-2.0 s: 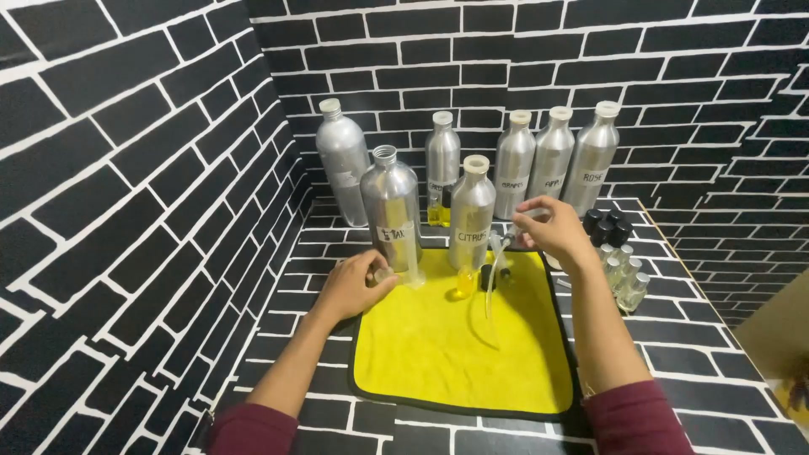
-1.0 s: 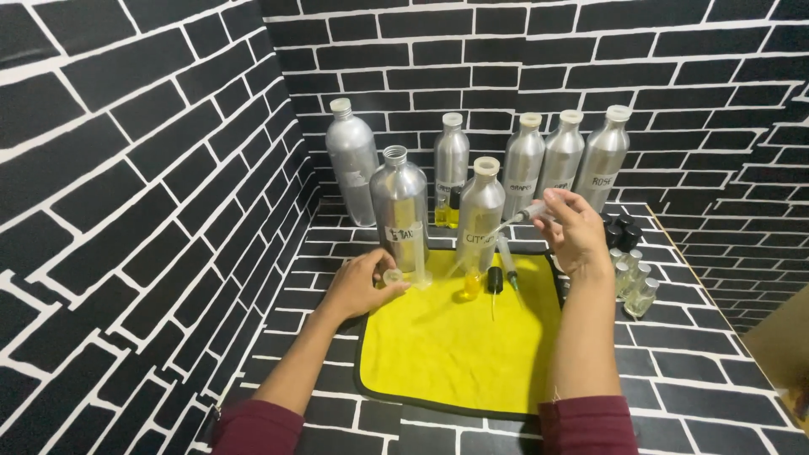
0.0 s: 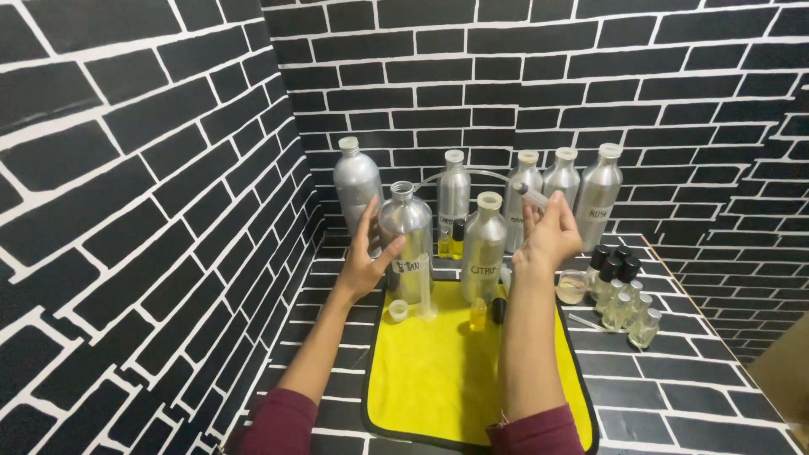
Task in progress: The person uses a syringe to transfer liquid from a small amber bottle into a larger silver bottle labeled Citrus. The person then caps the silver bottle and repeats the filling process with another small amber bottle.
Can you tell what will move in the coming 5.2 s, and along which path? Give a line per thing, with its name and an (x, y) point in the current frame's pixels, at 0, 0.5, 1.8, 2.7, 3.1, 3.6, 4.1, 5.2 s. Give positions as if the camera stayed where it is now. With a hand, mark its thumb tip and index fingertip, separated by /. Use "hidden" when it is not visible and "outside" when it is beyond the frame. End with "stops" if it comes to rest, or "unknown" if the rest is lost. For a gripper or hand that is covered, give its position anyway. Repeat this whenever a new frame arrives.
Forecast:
clear syringe with flexible tube: (536, 198) (526, 189) (468, 177) (445, 199) (449, 198) (457, 199) (459, 199) (480, 203)
left hand: (408, 240)/(378, 199) (409, 241)/(383, 198) (408, 242)/(383, 201) (406, 241)/(381, 202) (407, 243)/(382, 202) (407, 242)/(379, 200) (408, 241)/(382, 199) (406, 250)/(385, 220)
right hand: (560, 192)/(559, 195) (551, 185)/(549, 188) (489, 163)/(500, 153) (467, 200)/(484, 186) (467, 200)/(502, 189) (474, 196)/(520, 186) (476, 199)/(526, 190) (494, 195)/(551, 195)

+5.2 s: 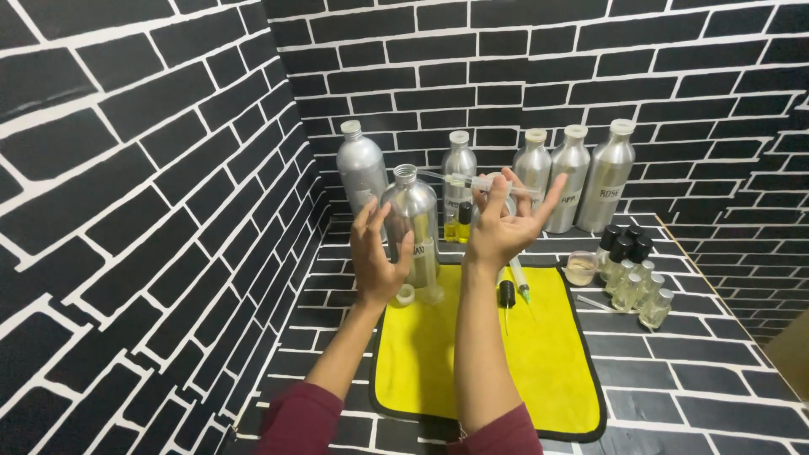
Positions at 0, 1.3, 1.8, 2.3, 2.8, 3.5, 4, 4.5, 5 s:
clear syringe with flexible tube: (487, 185) (474, 183) (501, 184) (539, 192) (557, 202) (555, 208) stops
left hand: (412, 234)/(389, 204) (438, 255)/(427, 238) (434, 257)/(427, 238) (441, 263)/(432, 242) (445, 268)/(437, 248) (447, 267)/(436, 255) stops
right hand: (501, 176)/(561, 174) (490, 180)/(545, 167) (514, 177)/(575, 172) (574, 189)/(594, 196) (590, 200)/(594, 207) (583, 199)/(593, 202) (581, 198)/(597, 199) (581, 198)/(596, 198) (581, 198)/(589, 197)

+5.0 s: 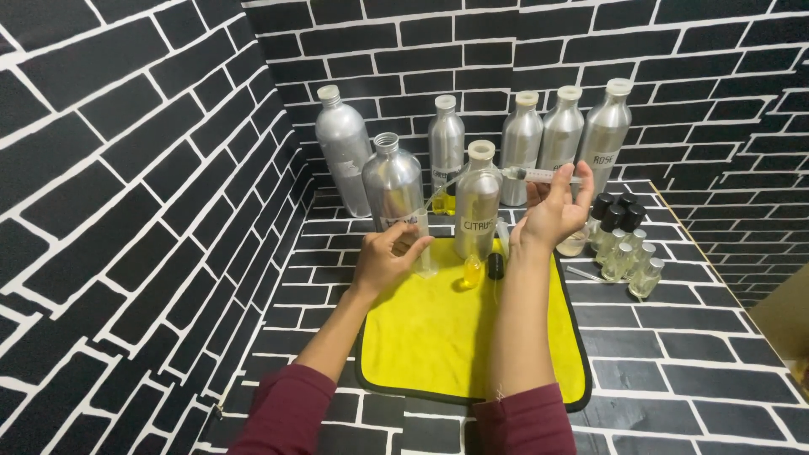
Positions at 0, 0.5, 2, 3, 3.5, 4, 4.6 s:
clear syringe with flexible tube: (541, 176) (539, 176) (532, 172) stops
right hand: (573, 165)/(582, 164) (574, 168)/(576, 165) (562, 157)/(606, 157) (559, 152)/(606, 152) (564, 157)/(574, 149) (547, 152)/(595, 152) (555, 154)/(562, 147)

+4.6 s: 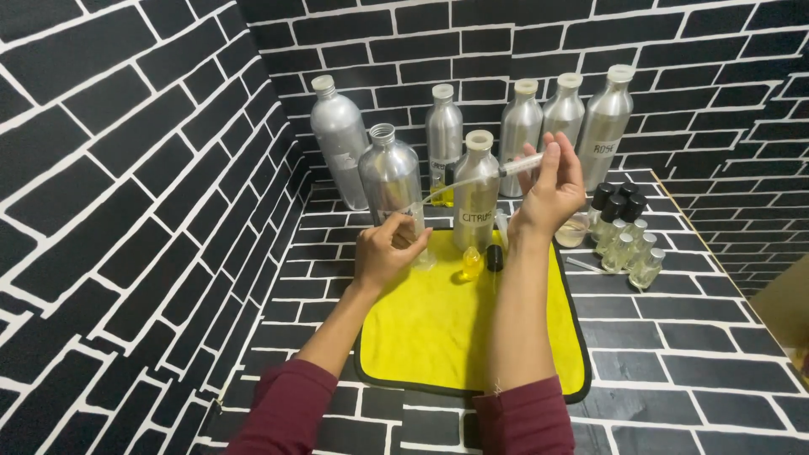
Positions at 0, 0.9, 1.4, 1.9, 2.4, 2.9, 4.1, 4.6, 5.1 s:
clear syringe with flexible tube: (526, 163) (535, 175) (554, 192) (553, 189) (549, 188) (551, 188) (551, 191) (528, 211) (528, 210)
right hand: (555, 144)/(562, 137) (594, 152)/(589, 137) (607, 176)/(561, 186) (600, 174)/(566, 177) (595, 169)/(570, 163) (596, 169)/(578, 158) (572, 156)/(541, 165) (535, 193)/(518, 196) (534, 183)/(528, 194)

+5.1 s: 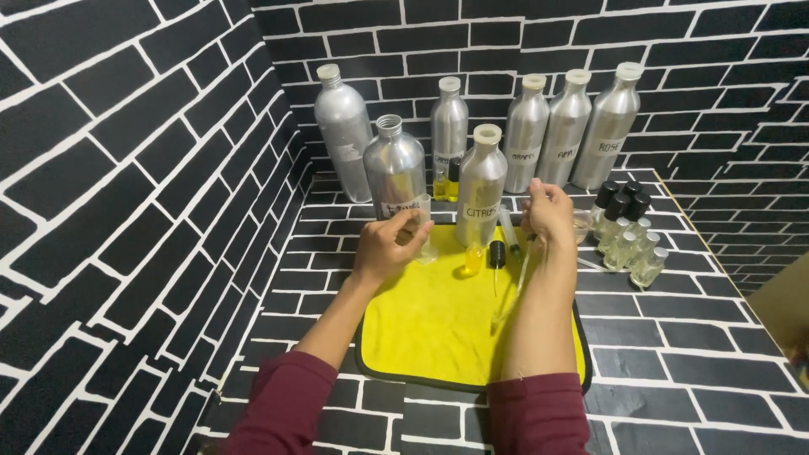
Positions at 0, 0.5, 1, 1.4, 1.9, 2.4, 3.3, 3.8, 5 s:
left hand: (432, 225)/(423, 221) (425, 224)/(414, 235) (422, 222)/(416, 221) (435, 223)/(422, 216) (442, 228)/(425, 223) (441, 229)/(432, 216) (445, 235)/(439, 220) (444, 238)/(442, 225) (437, 233)/(448, 212)
right hand: (538, 179)/(532, 190) (534, 192)/(520, 194) (529, 187)/(527, 188) (534, 195)/(523, 197) (540, 180)/(532, 179) (544, 180)/(528, 183) (514, 191)/(519, 202) (522, 188)/(516, 208) (505, 228)/(506, 225)

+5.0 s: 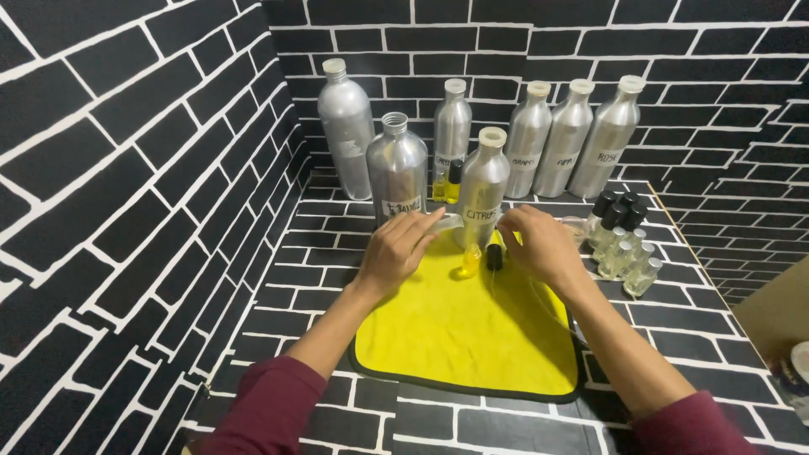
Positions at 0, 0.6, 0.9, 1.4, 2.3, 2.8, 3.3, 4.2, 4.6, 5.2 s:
left hand: (435, 235)/(448, 214) (441, 242)/(452, 227) (443, 243)/(455, 232) (445, 246)/(455, 237) (436, 243)/(457, 236) stops
right hand: (502, 233)/(503, 230) (477, 275)/(477, 253) stops

